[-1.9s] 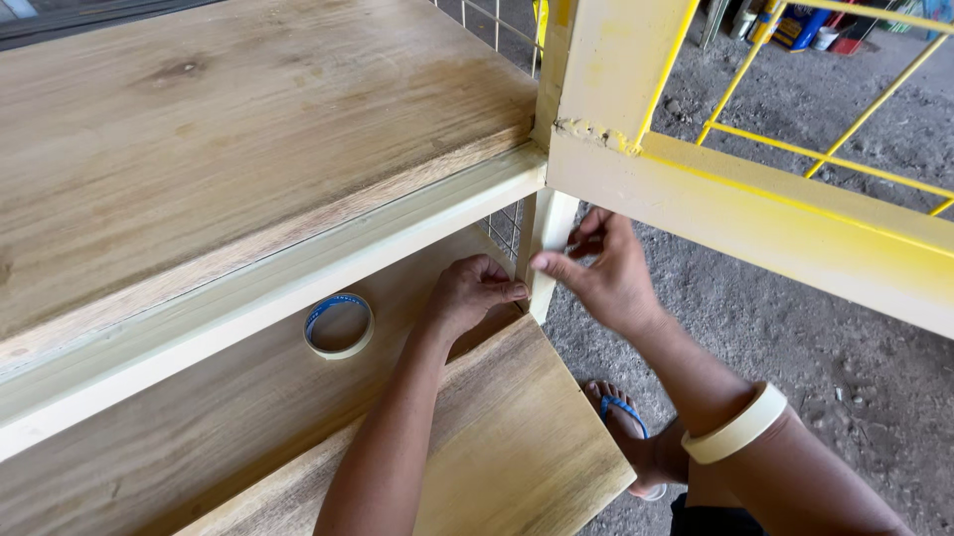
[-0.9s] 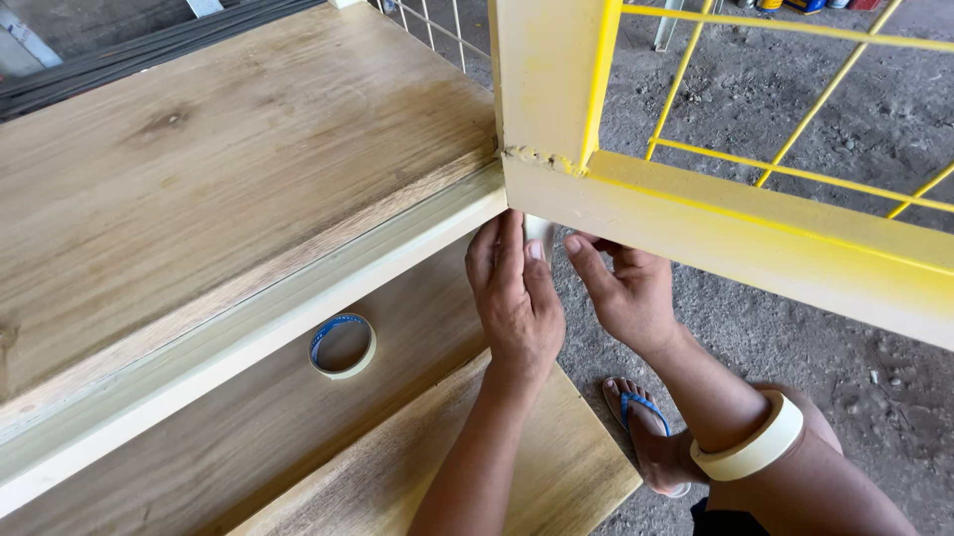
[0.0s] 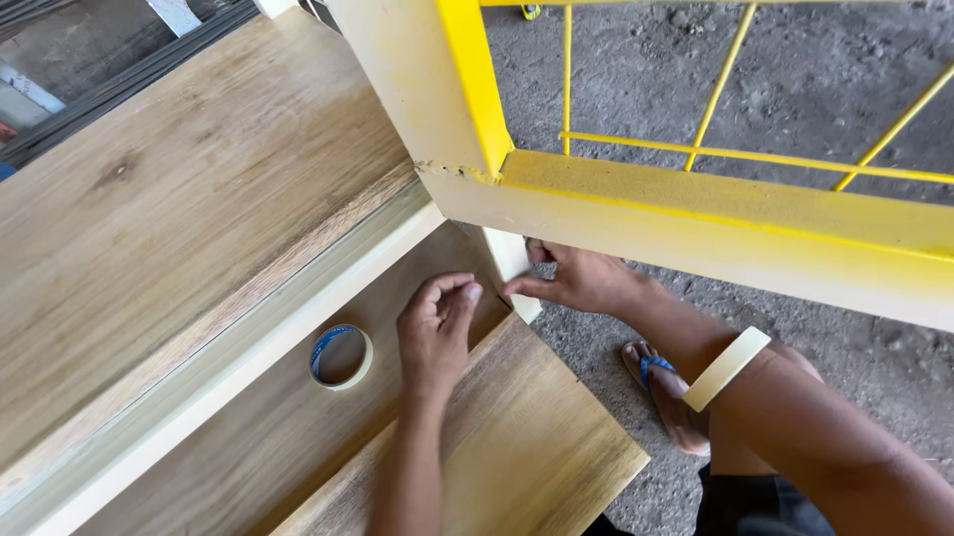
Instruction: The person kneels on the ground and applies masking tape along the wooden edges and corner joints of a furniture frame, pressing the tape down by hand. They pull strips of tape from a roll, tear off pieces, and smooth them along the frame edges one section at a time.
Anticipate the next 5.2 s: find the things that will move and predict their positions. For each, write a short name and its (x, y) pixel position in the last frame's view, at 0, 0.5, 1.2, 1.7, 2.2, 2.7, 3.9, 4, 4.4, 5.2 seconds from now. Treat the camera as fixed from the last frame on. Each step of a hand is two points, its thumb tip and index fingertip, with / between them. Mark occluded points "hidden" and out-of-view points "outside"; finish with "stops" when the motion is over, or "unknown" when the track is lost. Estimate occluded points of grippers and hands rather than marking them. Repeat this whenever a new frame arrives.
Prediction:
masking tape roll with blue core: (341, 357) (341, 357) (341, 357) (416, 380) (436, 377) (461, 397) (480, 348) (452, 353) (415, 342) (413, 455)
strip of masking tape: hidden hidden hidden hidden hidden hidden (380, 439) (370, 448) (385, 406) (361, 446)
left hand: (476, 290)/(474, 281) (483, 310)/(475, 284) (443, 320)/(437, 307) (396, 416)/(408, 400) (399, 417)/(371, 389) (427, 419)/(424, 391) (313, 496)/(291, 489) (291, 500)/(258, 498) (391, 409)/(347, 371) outside
right hand: (509, 293)/(543, 254) (514, 251)/(524, 234) (530, 291)/(553, 275) (444, 416)/(401, 398) (461, 423)/(440, 398) (470, 448)/(483, 426) (456, 402)/(490, 379) (445, 414)/(469, 390) (424, 415)/(427, 394) (449, 508)/(437, 495)

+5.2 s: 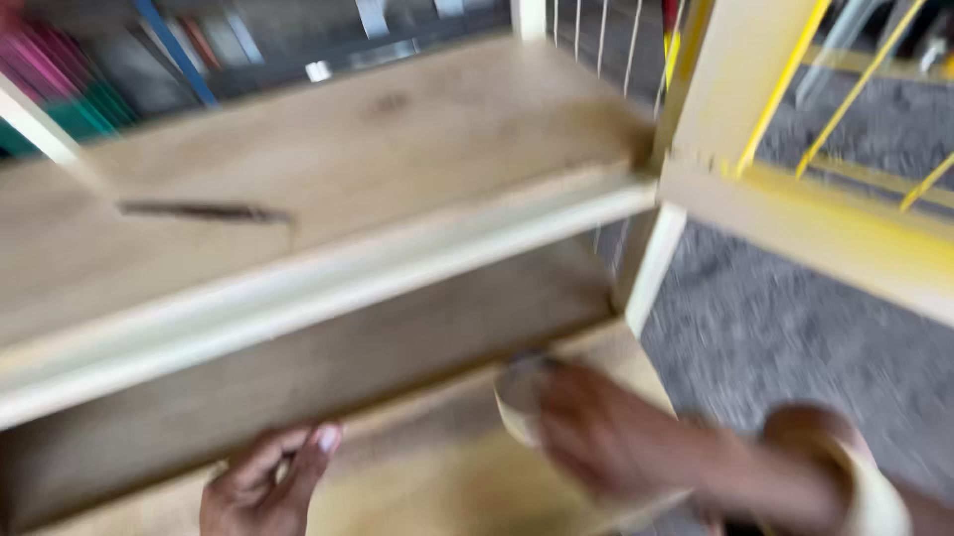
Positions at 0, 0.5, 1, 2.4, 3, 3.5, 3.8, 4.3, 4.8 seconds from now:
masking tape roll with blue core: (529, 399) (427, 313) stops
strip of masking tape: (493, 374) (472, 389) (583, 332) (637, 264) stops
left hand: (336, 430)/(342, 429) (469, 382)/(474, 354) (587, 300)/(594, 280) (621, 304)/(625, 299) (623, 294)/(623, 293) (635, 297)/(627, 286) stops
right hand: (552, 451)/(549, 434) (512, 322)/(496, 321) (620, 315)/(615, 292) (665, 222)/(676, 233) (669, 215)/(677, 228) (676, 210)/(684, 221) (684, 207)/(696, 224) (671, 207)/(683, 224) (675, 211)/(683, 225)

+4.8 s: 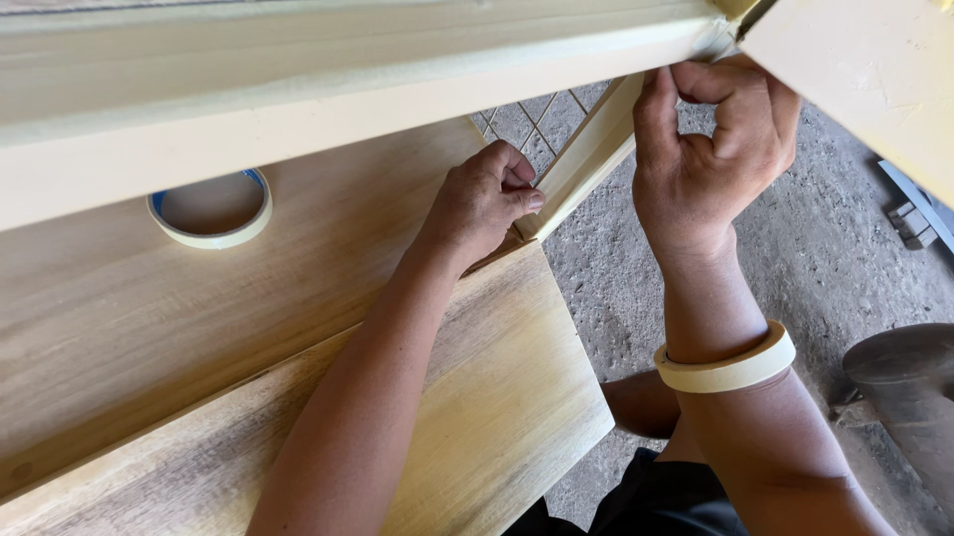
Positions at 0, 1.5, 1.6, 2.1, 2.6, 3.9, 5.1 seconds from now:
strip of masking tape: (587, 143) (582, 153) (591, 145) (610, 151) (610, 151) hidden hidden
left hand: (540, 195)/(529, 185) (543, 197)/(528, 182) (542, 200)/(523, 184) (603, 94)/(583, 78) (600, 110)/(613, 85) (601, 118)/(617, 71) (615, 203)/(547, 150)
right hand: (662, 69)/(676, 94) (625, 141)/(695, 121) (594, 167)/(667, 143) (624, 191)/(657, 171) (625, 190)/(653, 172) (615, 190)/(637, 177) (639, 185)/(620, 178)

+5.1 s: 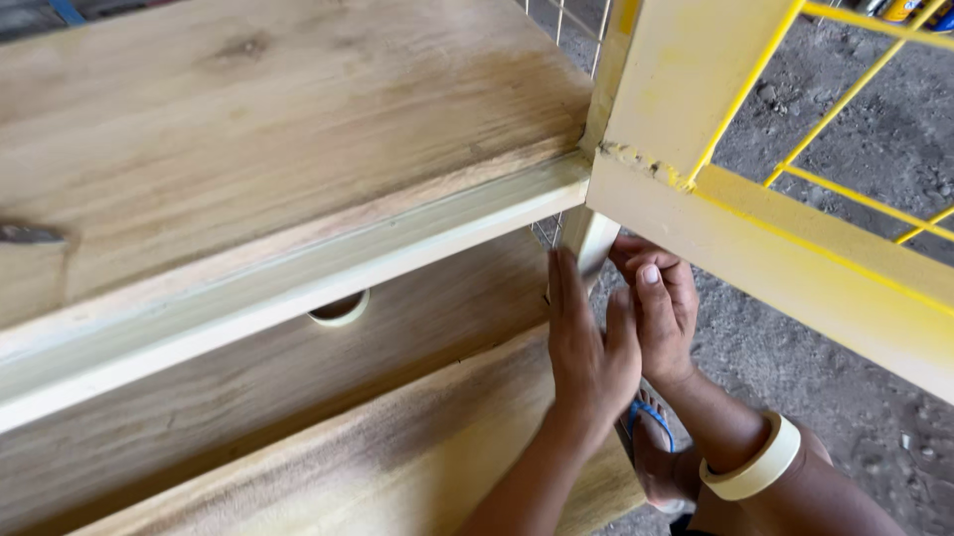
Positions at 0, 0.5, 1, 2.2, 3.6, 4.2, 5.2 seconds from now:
masking tape roll with blue core: (340, 310) (340, 310) (340, 310) (340, 310) (513, 388) (518, 414) (539, 425)
left hand: (615, 289)/(557, 246) (548, 309)/(543, 266) (628, 272)/(565, 222) (590, 180)/(595, 158) (491, 427)/(482, 389) (483, 422)/(481, 394) (415, 448)/(403, 433)
right hand: (650, 268)/(635, 262) (644, 270)/(636, 252) (585, 296)/(591, 259) outside (517, 440)/(517, 414) (518, 471)/(525, 441) (528, 456)/(570, 454)

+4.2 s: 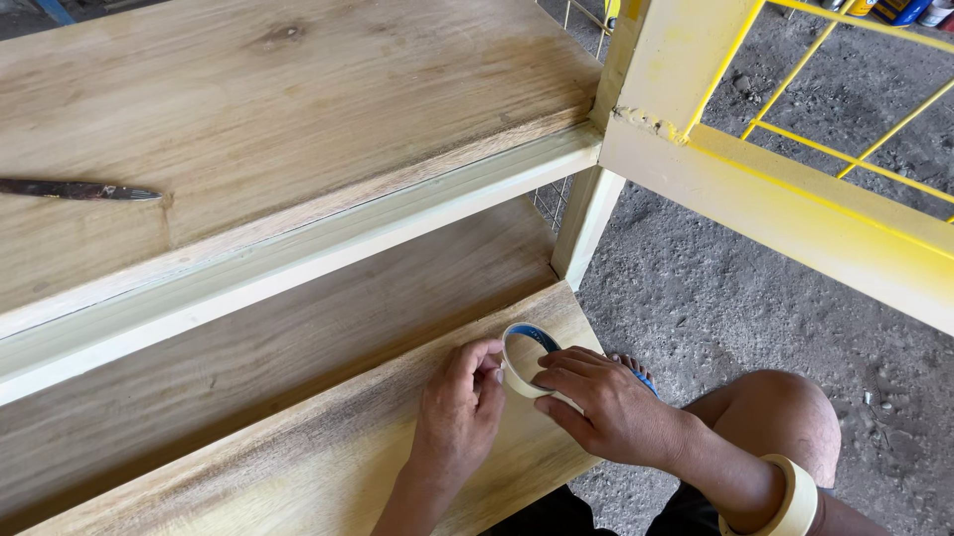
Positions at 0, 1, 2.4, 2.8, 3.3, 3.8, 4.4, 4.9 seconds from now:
masking tape roll with blue core: (534, 362) (568, 353) (442, 347) (451, 322) (470, 448) (390, 279) (335, 322) (335, 322)
strip of masking tape: hidden (497, 383) (387, 430) (428, 384) (369, 436) (450, 349) (544, 257) (554, 264)
left hand: (502, 371)/(499, 346) (447, 391)/(435, 378) (366, 439)/(301, 400) (431, 386)/(421, 371) (350, 411)/(364, 408) (448, 313)/(455, 287) (547, 216)/(558, 203) (555, 200)/(566, 193)
right hand: (537, 407)/(541, 383) (549, 389)/(583, 388) (436, 394)/(451, 388) (445, 395)/(451, 379) (443, 512)/(454, 500) (419, 304)/(402, 257) (587, 234)/(586, 222) (577, 221)/(573, 224)

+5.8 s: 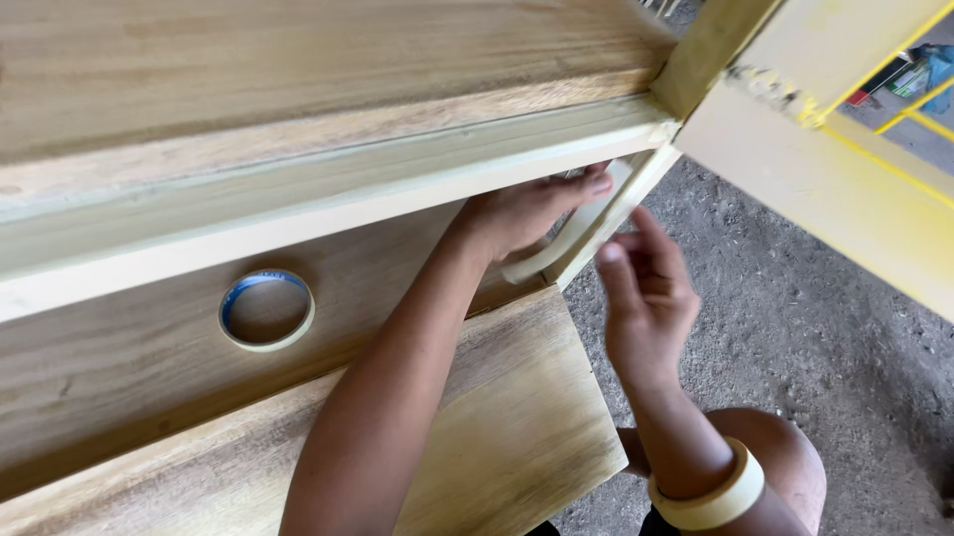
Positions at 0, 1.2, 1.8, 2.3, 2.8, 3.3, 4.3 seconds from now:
strip of masking tape: (574, 231) (579, 214) (578, 204) (562, 212) (566, 210) (567, 221) (570, 214)
left hand: (599, 183)/(586, 172) (569, 147)/(570, 147) (589, 145)/(584, 148) (594, 174)/(589, 162) (572, 211)/(570, 211) (581, 216)/(566, 227) (548, 246)/(541, 244)
right hand: (613, 248)/(620, 221) (584, 264)/(590, 271) (581, 267)/(590, 270) (593, 270)/(598, 261) (592, 281)/(598, 271) (589, 284)/(596, 274) (608, 290)/(614, 278)

